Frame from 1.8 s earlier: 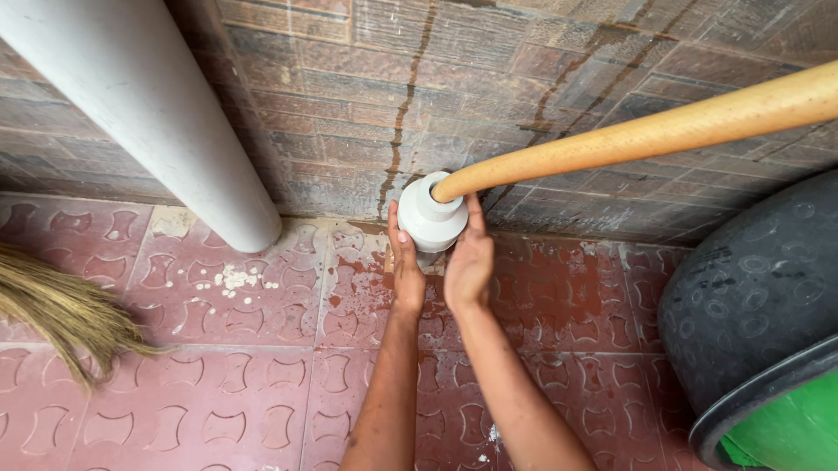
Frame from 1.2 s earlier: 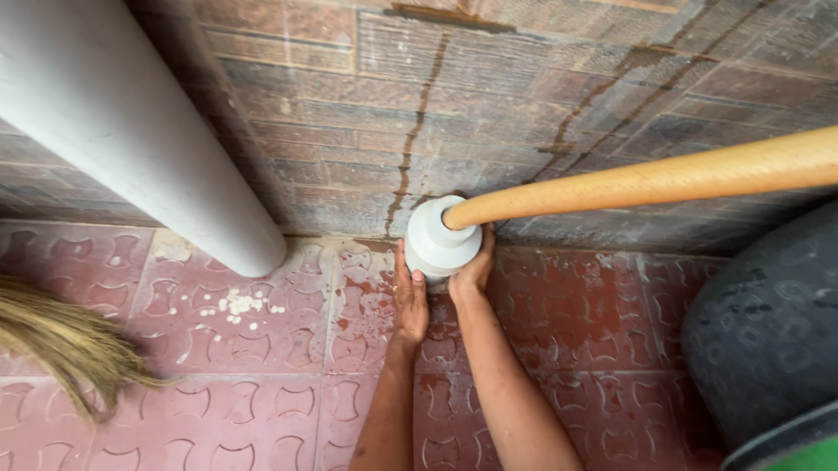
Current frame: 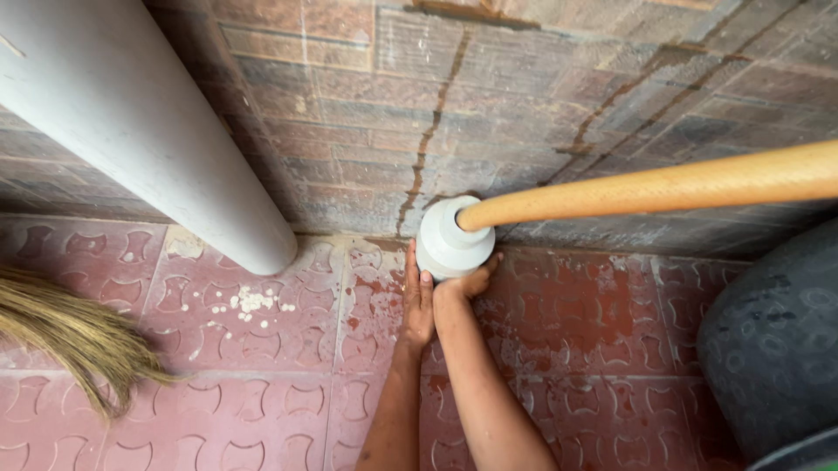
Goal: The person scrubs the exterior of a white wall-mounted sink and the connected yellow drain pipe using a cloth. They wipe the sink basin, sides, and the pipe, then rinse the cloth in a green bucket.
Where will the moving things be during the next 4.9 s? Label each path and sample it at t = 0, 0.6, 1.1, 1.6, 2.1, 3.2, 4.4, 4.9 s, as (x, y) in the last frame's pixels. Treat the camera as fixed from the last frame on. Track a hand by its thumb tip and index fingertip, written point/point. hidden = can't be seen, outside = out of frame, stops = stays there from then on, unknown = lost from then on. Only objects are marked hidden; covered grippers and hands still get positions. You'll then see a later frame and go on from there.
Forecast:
yellow flexible drain hose: (707, 183) (707, 183) (707, 183) (707, 183) (707, 183) (707, 183) (707, 183) (750, 164)
left hand: (424, 267)/(410, 238) (418, 273)/(404, 245) (400, 300)/(388, 272) (398, 292)/(398, 274) (397, 295)/(398, 275) (393, 294)/(391, 268) (418, 197)/(447, 183) (445, 224)/(449, 202)
right hand: (498, 256)/(492, 250) (442, 299)/(458, 271) (427, 295)/(402, 262) (466, 308)/(432, 283) (419, 285)/(400, 250) (461, 308)/(431, 280) (457, 221)/(469, 201) (635, 221)/(626, 187)

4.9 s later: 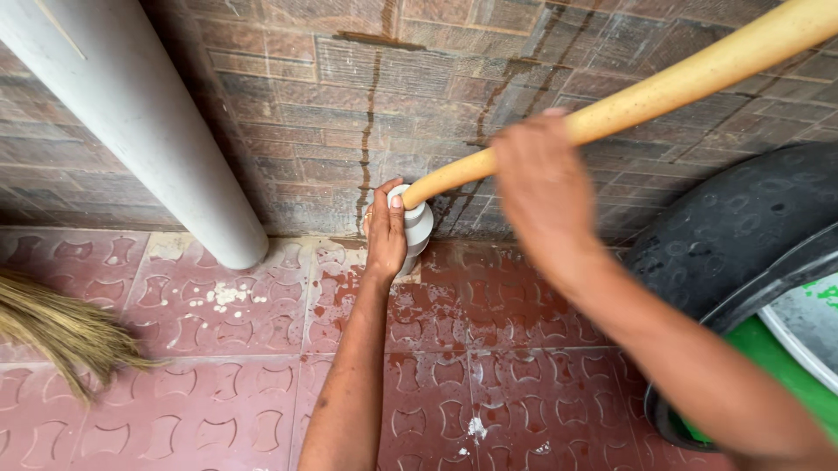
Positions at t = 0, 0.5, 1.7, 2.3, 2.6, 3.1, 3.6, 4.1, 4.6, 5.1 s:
yellow flexible drain hose: (589, 124) (585, 121) (605, 123) (599, 115) (568, 144) (572, 132) (583, 129) (590, 125) (580, 130) (791, 100)
left hand: (395, 196)/(399, 182) (392, 197)/(399, 185) (395, 204)/(400, 190) (476, 188)/(483, 153) (524, 167)/(510, 158) (507, 172)/(495, 169) (516, 177)/(510, 167) (509, 181)/(502, 170) (532, 176)/(519, 127) unknown
right hand: (517, 168)/(507, 143) (553, 142)/(544, 126) (435, 177)/(435, 172) (704, 79)/(687, 57) (608, 112)/(614, 102) (516, 153)/(522, 151) (643, 67)/(648, 64) (744, 12)/(722, 9) (762, 93)/(764, 31) unknown

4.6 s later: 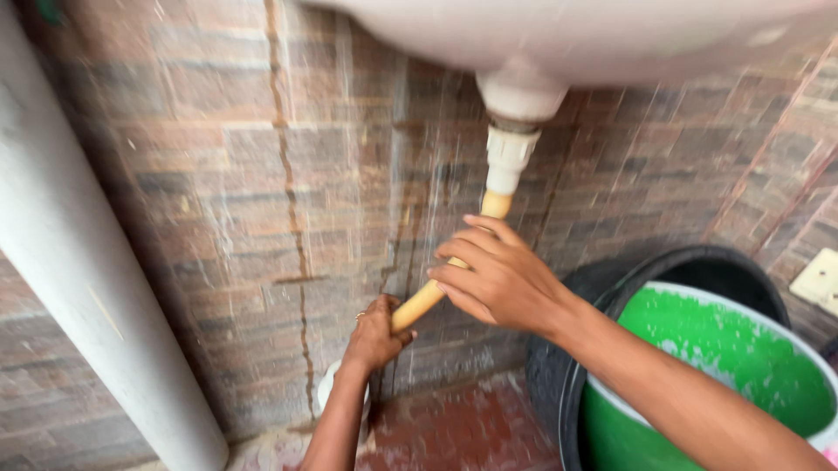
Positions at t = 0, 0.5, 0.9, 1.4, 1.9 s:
yellow flexible drain hose: (432, 292) (462, 289) (462, 289) hidden hidden
right hand: (451, 289)/(438, 273) outside outside outside unknown

